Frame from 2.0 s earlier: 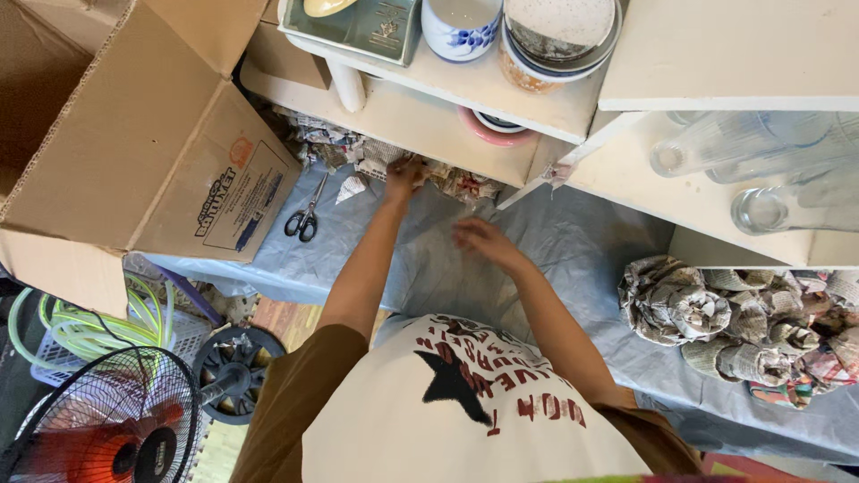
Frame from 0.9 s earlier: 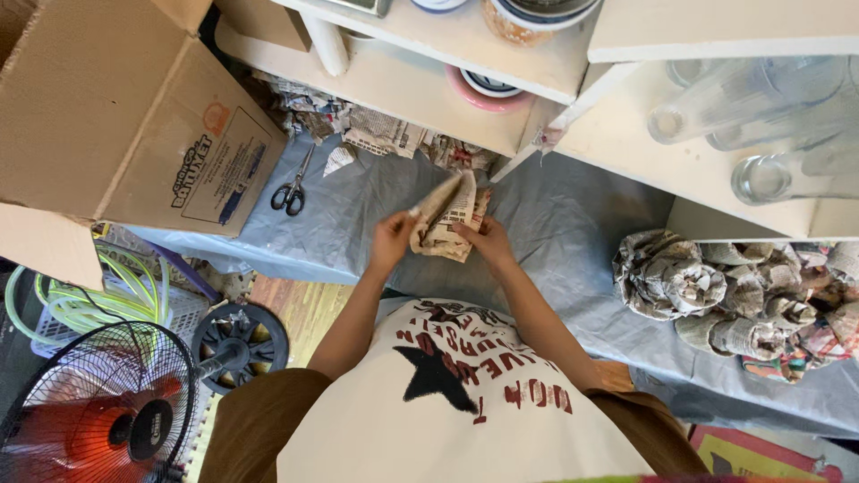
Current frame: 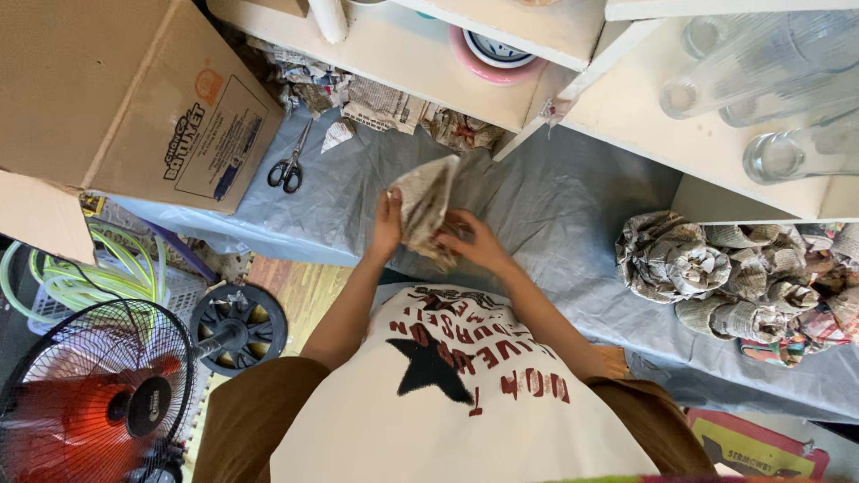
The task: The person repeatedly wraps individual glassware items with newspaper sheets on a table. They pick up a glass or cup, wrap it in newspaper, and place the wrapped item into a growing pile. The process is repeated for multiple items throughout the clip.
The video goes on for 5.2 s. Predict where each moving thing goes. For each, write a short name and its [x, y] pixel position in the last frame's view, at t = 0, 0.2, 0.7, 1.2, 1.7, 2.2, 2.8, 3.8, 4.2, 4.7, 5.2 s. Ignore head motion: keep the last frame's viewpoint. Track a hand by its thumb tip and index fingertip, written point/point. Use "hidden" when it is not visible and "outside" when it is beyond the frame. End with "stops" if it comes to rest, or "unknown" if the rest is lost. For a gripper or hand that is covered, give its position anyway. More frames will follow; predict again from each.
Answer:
newspaper sheet with red print: [427, 208] [446, 217] [446, 208] [443, 201] [465, 213] [473, 207] stops
small gray-white ceramic bowl: outside outside outside outside outside outside outside [484, 112] [459, 168] [449, 210] [438, 201]
left hand: [396, 193]/[393, 193] [403, 195]/[398, 192] [390, 180]/[383, 179] [382, 214]/[374, 203] [360, 226]/[355, 228] [399, 236]/[396, 209] [443, 249]/[439, 213] [444, 248]/[439, 213] [444, 249]/[438, 213] [417, 236]/[384, 202] [391, 226]/[384, 222]
right hand: [447, 236]/[448, 216] [458, 218]/[459, 208] [509, 195]/[514, 178] [465, 234]/[456, 215] [491, 293]/[491, 266] [454, 249]/[464, 209] [557, 60]/[555, 30] outside [475, 211]/[478, 205] [456, 240]/[451, 233] [477, 225]/[494, 207]

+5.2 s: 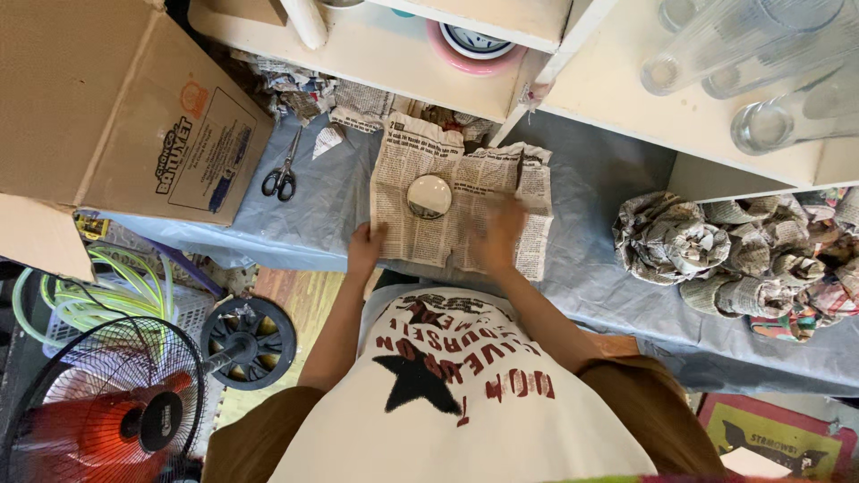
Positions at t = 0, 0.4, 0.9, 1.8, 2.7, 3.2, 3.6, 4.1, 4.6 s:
newspaper sheet with red print: [460, 199] [460, 193] [441, 172] [432, 161] [433, 162] [435, 176] [431, 184] [422, 199] [441, 208]
left hand: [385, 226]/[379, 223] [421, 212]/[423, 201] [432, 222]/[425, 201] [434, 212]/[408, 166] [429, 203]/[402, 154] [431, 214]/[428, 188] [426, 213]/[428, 205] [416, 202]/[404, 181] [432, 218]/[428, 194]
right hand: [470, 219]/[486, 199] [474, 238]/[493, 218] [432, 188]/[435, 170] [436, 209]/[435, 193] [429, 207]/[425, 196] [430, 205]/[433, 192] [437, 185]/[435, 161] [424, 212]/[420, 209] [438, 218]/[461, 173]

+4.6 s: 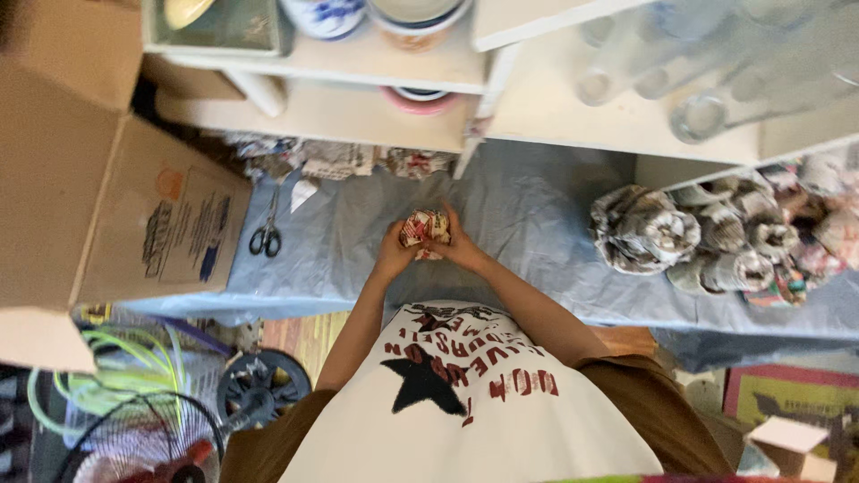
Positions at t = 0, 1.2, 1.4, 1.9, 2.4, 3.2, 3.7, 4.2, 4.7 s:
newspaper sheet with red print: [425, 232] [712, 323] [756, 332] [740, 299] [775, 283] [688, 284] [703, 298] [712, 289] [658, 234]
newspaper-wrapped cup: [667, 235] [667, 235] [667, 235] [667, 235] [667, 235] [667, 235] [676, 247] [649, 243] [651, 243]
left hand: [420, 243]/[412, 221] [698, 323]/[693, 317] [744, 322]/[737, 300] [739, 287]/[724, 276] [771, 292]/[744, 258] [676, 281]/[656, 261] [668, 276]/[650, 233] [646, 263]/[639, 214] [645, 263]/[634, 217]
right hand: [424, 243]/[438, 196] [757, 340]/[772, 321] [783, 335]/[779, 317] [766, 297]/[749, 296] [786, 285]/[802, 283] [707, 303]/[724, 283] [687, 312]/[723, 292] [696, 303]/[738, 286] [659, 244]/[686, 218]

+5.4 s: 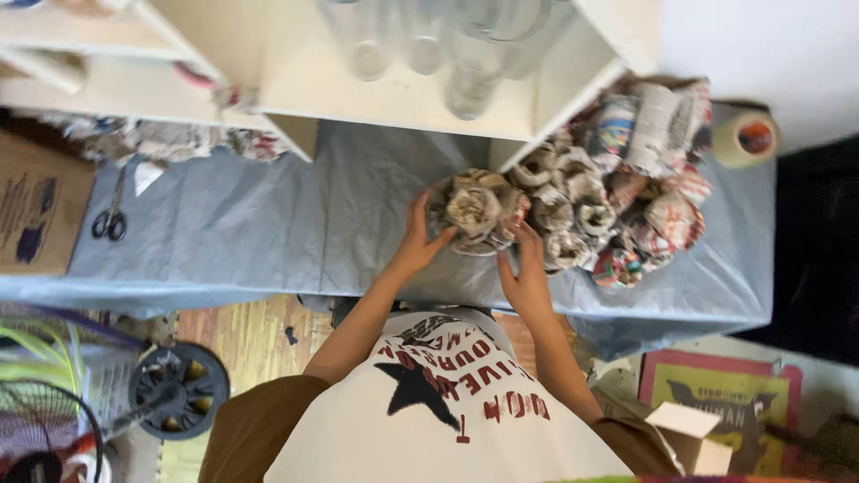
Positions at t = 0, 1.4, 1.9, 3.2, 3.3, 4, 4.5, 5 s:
newspaper sheet with green picture: hidden [197, 159] [187, 199] [166, 184] [182, 186] [190, 196] [183, 209] [192, 202]
small torn newspaper piece: hidden hidden hidden [206, 206] [206, 206] [206, 206] [206, 206] [252, 224]
left hand: [454, 230]/[426, 190] [193, 176]/[206, 190] [142, 215]/[147, 211] [231, 259]/[233, 227] [235, 244]/[238, 229] [180, 219]/[195, 222] [189, 266]/[166, 287] [230, 240]/[220, 208]
right hand: [501, 255]/[514, 227] [240, 198]/[248, 183] [220, 198]/[231, 200] [202, 200]/[200, 181] [202, 214]/[205, 186] [235, 185]/[256, 177] [234, 185]/[230, 147] [305, 224]/[316, 219]

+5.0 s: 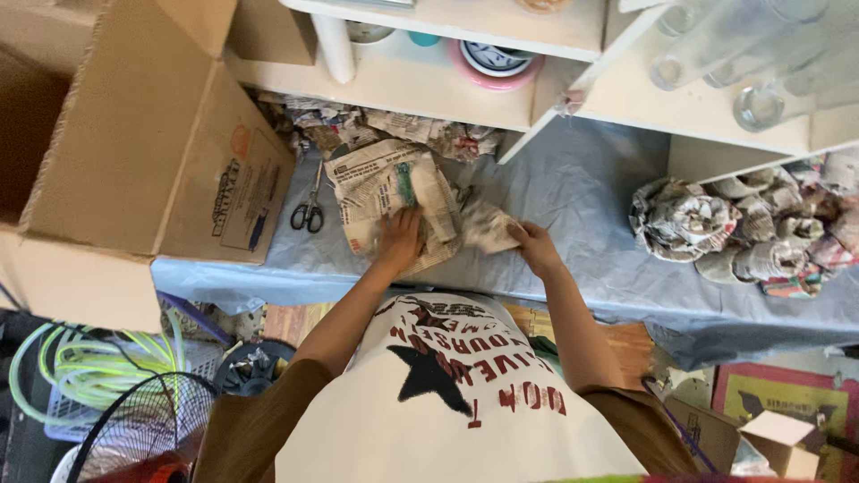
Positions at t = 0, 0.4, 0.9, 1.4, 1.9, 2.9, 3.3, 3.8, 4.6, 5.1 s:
newspaper sheet with green picture: [392, 201] [396, 200] [398, 202] [395, 200] [403, 202] [406, 205] [405, 208] [405, 209] [394, 213] [414, 210]
small torn newspaper piece: [489, 225] [500, 211] [484, 189] [431, 207] [446, 199] [447, 211] stops
small blue-rimmed ceramic bowl: outside outside outside outside outside outside outside outside [403, 220] hidden
left hand: [423, 239]/[420, 208] [436, 228]/[432, 195] [460, 243]/[448, 196] [446, 253]/[445, 225] [407, 213]/[396, 180] [433, 236]/[429, 204] [433, 237]/[430, 204] [432, 236]/[429, 205] [360, 226]/[339, 223] [396, 239]/[400, 223]
right hand: [508, 227]/[508, 222] [516, 233]/[525, 222] [472, 229]/[464, 217] [418, 230]/[420, 189] [416, 224]/[430, 187] [472, 132]/[470, 115] outside [636, 8]/outside [419, 245]/[413, 239] [447, 237]/[453, 231]

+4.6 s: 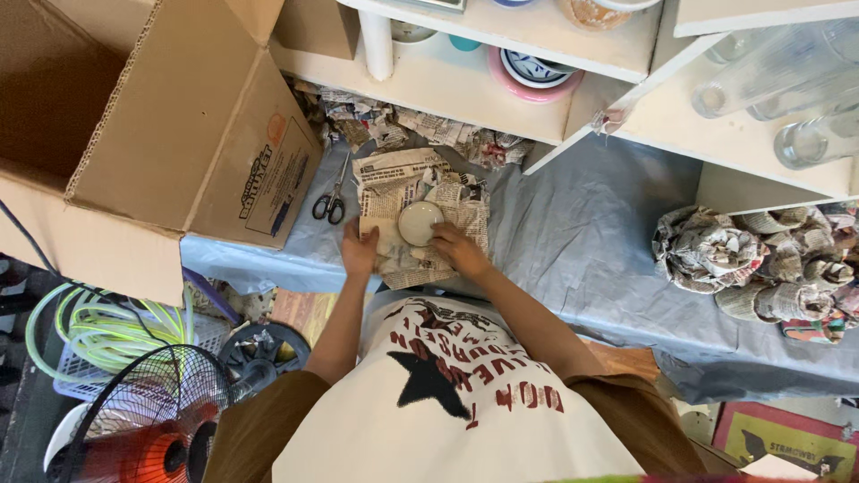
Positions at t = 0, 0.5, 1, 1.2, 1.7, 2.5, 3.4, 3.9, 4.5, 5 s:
newspaper sheet with green picture: [413, 215] [433, 214] [430, 198] [424, 193] [423, 191] [441, 204] [421, 221] [431, 224] [469, 235] [613, 282]
left hand: [379, 225]/[358, 219] [413, 241]/[419, 226] [421, 237]/[412, 216] [418, 215]/[413, 207] [424, 234]/[383, 189] [426, 234]/[428, 213] [427, 242]/[418, 209] [418, 227]/[419, 218] [468, 230]/[463, 220] [613, 271]/[605, 253]
right hand: [435, 249]/[429, 243] [464, 244]/[470, 239] [437, 246]/[426, 217] [432, 259]/[423, 226] [424, 235]/[426, 227] [455, 200]/[489, 181] [431, 228]/[426, 213] [424, 214]/[432, 211] [474, 239]/[479, 226] [618, 292]/[636, 265]

